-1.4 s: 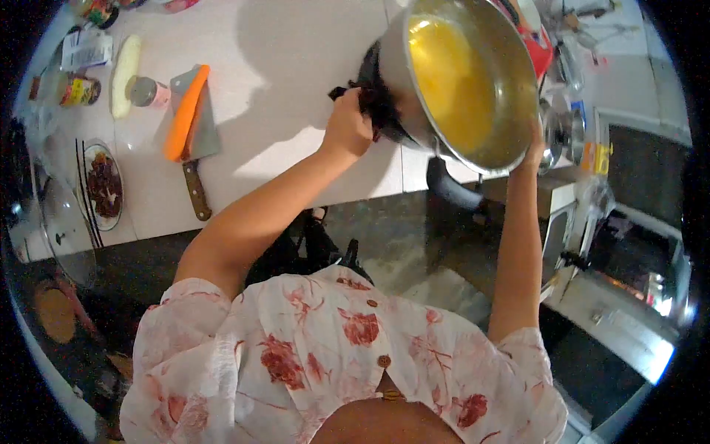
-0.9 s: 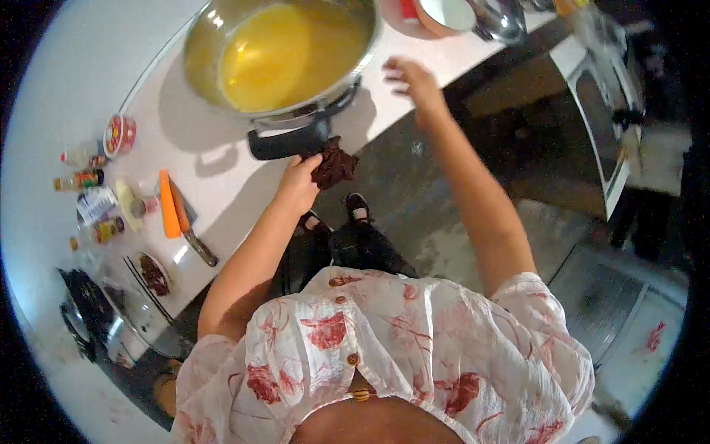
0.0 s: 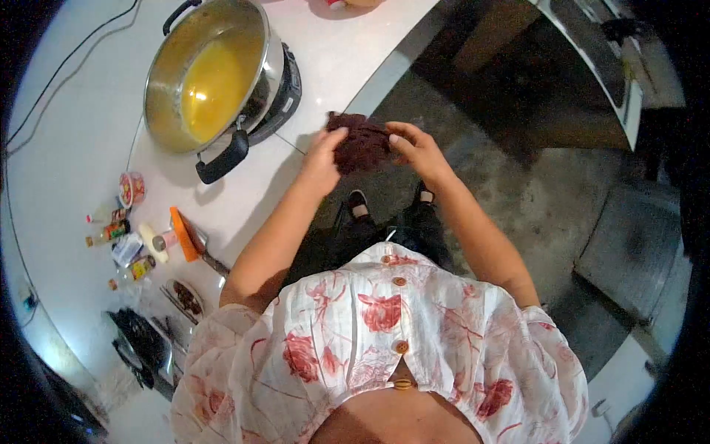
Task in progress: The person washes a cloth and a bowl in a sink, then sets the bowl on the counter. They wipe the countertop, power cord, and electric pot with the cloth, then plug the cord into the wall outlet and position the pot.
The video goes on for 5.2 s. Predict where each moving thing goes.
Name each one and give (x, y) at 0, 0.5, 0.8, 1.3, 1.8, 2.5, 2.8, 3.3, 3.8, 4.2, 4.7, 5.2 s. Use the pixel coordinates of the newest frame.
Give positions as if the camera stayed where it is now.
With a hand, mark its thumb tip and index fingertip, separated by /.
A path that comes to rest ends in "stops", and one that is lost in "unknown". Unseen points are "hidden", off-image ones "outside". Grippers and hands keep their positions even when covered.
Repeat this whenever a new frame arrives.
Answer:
dark brown cloth: (361, 142) (282, 134) (254, 159) (299, 110) (319, 145) (271, 132) (273, 142) (276, 64) (269, 76) (272, 64) (261, 99) (260, 96)
left hand: (343, 131)/(346, 124) (286, 145)/(270, 134) (254, 154)/(239, 157) (304, 110)/(281, 110) (296, 149)/(299, 134) (195, 193)/(207, 186) (190, 180)/(201, 176) (191, 171)/(203, 163) (194, 168)/(202, 164) (197, 162)/(203, 161) stops
right hand: (395, 138)/(391, 128) (460, 158)/(454, 156) (460, 162)/(454, 162) (441, 152)/(435, 152) (347, 144)/(339, 125) (280, 147)/(268, 137) (274, 150)/(272, 127) (270, 87)/(277, 60) (260, 109)/(278, 68) (269, 87)/(281, 52) (253, 125)/(260, 88) (262, 106)/(267, 67)

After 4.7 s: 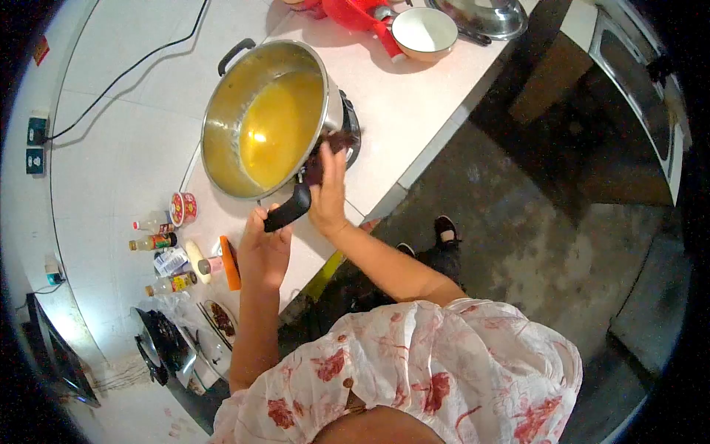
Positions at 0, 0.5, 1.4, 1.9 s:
dark brown cloth: (325, 155) (325, 153) (370, 101) (303, 263)
left hand: (255, 213)/(260, 213) (255, 213)/(260, 212) (255, 236)/(269, 228) (310, 265)/(300, 240)
right hand: (315, 181)/(324, 144) (326, 163)/(332, 124) (369, 103)/(362, 86) (313, 271)/(295, 242)

